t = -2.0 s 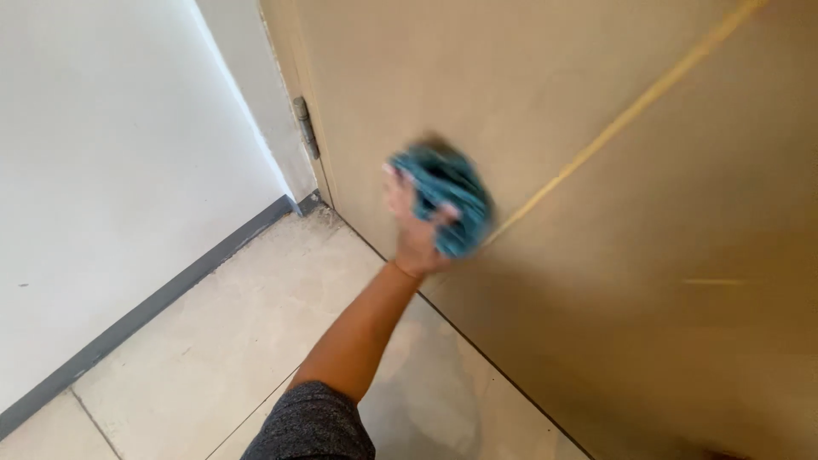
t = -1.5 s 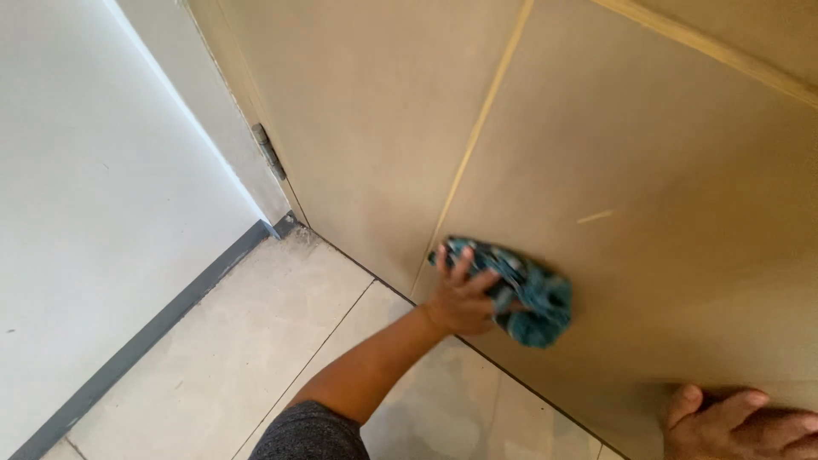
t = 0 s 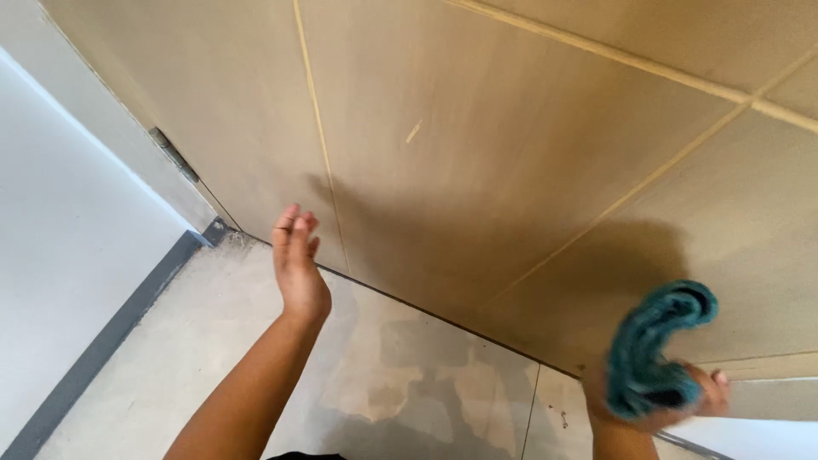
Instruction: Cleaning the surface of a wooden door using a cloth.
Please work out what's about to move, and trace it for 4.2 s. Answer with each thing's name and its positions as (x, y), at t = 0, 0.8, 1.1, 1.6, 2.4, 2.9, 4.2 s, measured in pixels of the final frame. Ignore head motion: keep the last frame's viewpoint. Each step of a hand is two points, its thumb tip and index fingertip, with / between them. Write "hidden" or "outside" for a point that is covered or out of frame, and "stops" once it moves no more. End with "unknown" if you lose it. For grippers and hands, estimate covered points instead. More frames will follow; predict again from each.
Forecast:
teal plaid cloth: (645, 348) (576, 275) (782, 353) (709, 314) (625, 357) (566, 337) (436, 310)
left hand: (310, 224)/(306, 206) (367, 229)/(336, 188) (310, 267)/(310, 247) (328, 266)/(329, 253) (299, 263)/(309, 250) (289, 264)/(306, 249) (410, 329)/(419, 305)
right hand: (603, 342)/(627, 330) (585, 291)/(637, 316) (698, 333)/(752, 349) (669, 320)/(740, 344) (577, 335)/(607, 336) (537, 323)/(554, 320) (464, 314)/(483, 293)

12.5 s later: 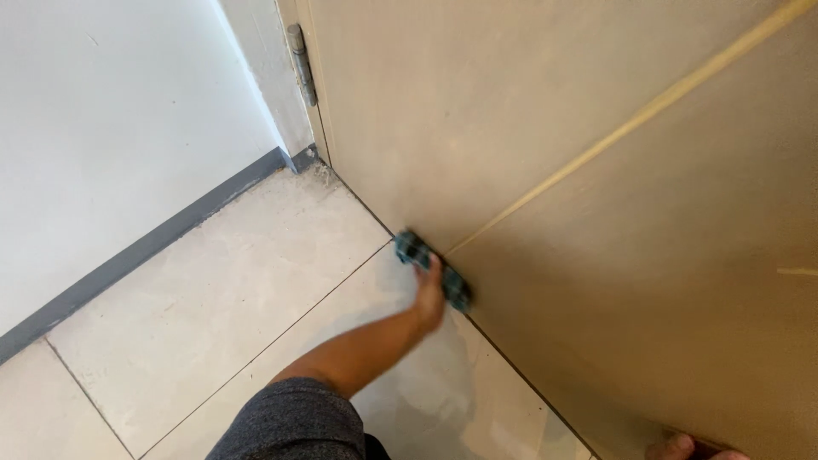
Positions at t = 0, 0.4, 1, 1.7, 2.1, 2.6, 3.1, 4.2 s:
teal plaid cloth: (432, 268) (363, 172) (375, 213) (497, 351) (527, 308) (585, 400) (495, 273) (502, 309)
left hand: (431, 257)/(417, 266) (368, 167)/(371, 164) (369, 199)/(371, 203) (488, 324)/(497, 328) (363, 216)/(367, 209) (308, 192)/(312, 183) (406, 220)/(394, 178) (364, 182)/(365, 153)

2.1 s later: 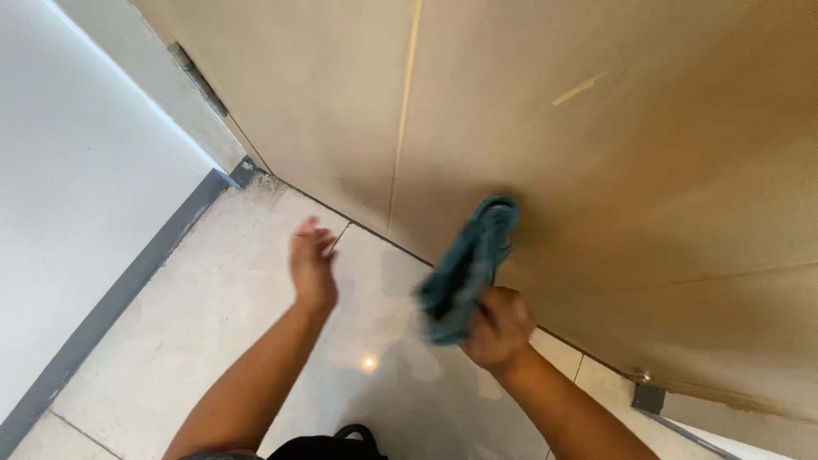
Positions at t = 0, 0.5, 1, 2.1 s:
teal plaid cloth: (468, 268) (569, 338) (446, 246) (476, 278)
left hand: (309, 229)/(314, 222) (248, 221)/(250, 212) (338, 221)/(322, 185) (293, 197)/(292, 170)
right hand: (456, 303)/(463, 297) (569, 355)/(564, 339) (469, 271)/(457, 251) (466, 271)/(479, 267)

